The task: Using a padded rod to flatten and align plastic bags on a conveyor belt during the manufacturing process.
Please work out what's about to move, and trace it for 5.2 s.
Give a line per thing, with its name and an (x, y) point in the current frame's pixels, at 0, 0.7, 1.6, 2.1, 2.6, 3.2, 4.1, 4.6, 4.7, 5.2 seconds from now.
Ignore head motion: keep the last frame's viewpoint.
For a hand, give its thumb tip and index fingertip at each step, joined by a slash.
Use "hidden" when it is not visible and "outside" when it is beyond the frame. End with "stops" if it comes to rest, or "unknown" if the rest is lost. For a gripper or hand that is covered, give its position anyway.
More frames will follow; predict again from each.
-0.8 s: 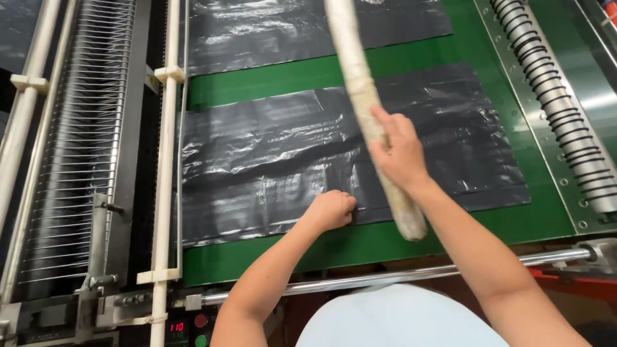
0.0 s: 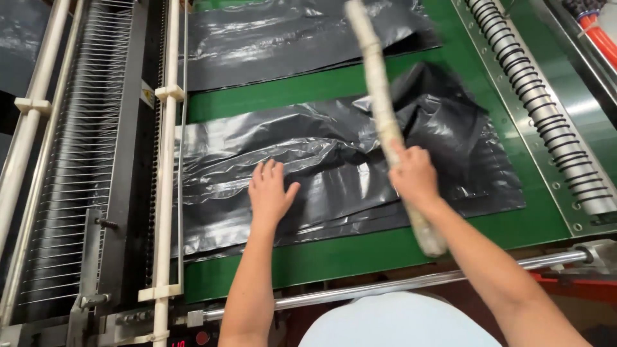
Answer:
long white padded rod: (389, 130) (399, 124) (384, 130) (420, 126) (262, 122) (335, 132) (309, 134) (223, 145) (263, 139) (446, 119)
left hand: (296, 186)/(281, 166) (303, 190)/(298, 183) (290, 180)/(277, 160) (316, 199)/(308, 178) (241, 166)/(232, 154) (275, 178)/(260, 159) (241, 165)/(223, 150) (224, 170)/(205, 153) (247, 170)/(231, 151) (334, 208)/(323, 176)
right hand: (396, 170)/(392, 146) (407, 168)/(405, 140) (393, 173)/(395, 152) (424, 164)/(425, 136) (312, 199)/(301, 172) (359, 179)/(353, 159) (333, 185)/(324, 157) (293, 215)/(273, 192) (313, 202)/(301, 181) (448, 160)/(445, 131)

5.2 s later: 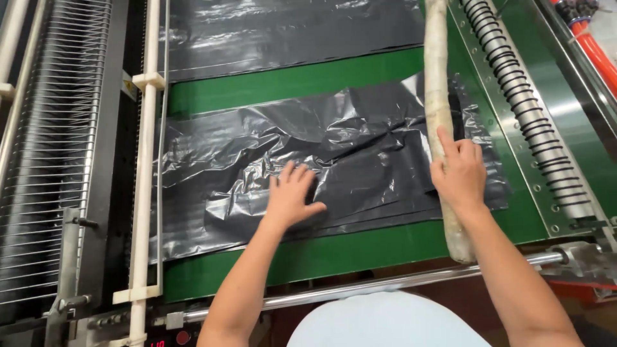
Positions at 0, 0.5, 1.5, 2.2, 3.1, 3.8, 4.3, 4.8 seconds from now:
long white padded rod: (439, 120) (396, 126) (408, 139) (440, 110) (356, 130) (410, 122) (261, 128) (261, 134)
left hand: (323, 208)/(312, 174) (332, 213)/(334, 212) (315, 177)/(302, 153) (422, 154)/(406, 128) (309, 157)/(289, 141) (396, 185)/(382, 156) (230, 161)/(217, 149) (235, 171)/(230, 160)
right hand: (439, 162)/(437, 132) (405, 170)/(400, 145) (423, 169)/(418, 145) (444, 160)/(445, 130) (364, 176)/(363, 162) (424, 170)/(416, 145) (312, 200)/(300, 165) (305, 201)/(298, 168)

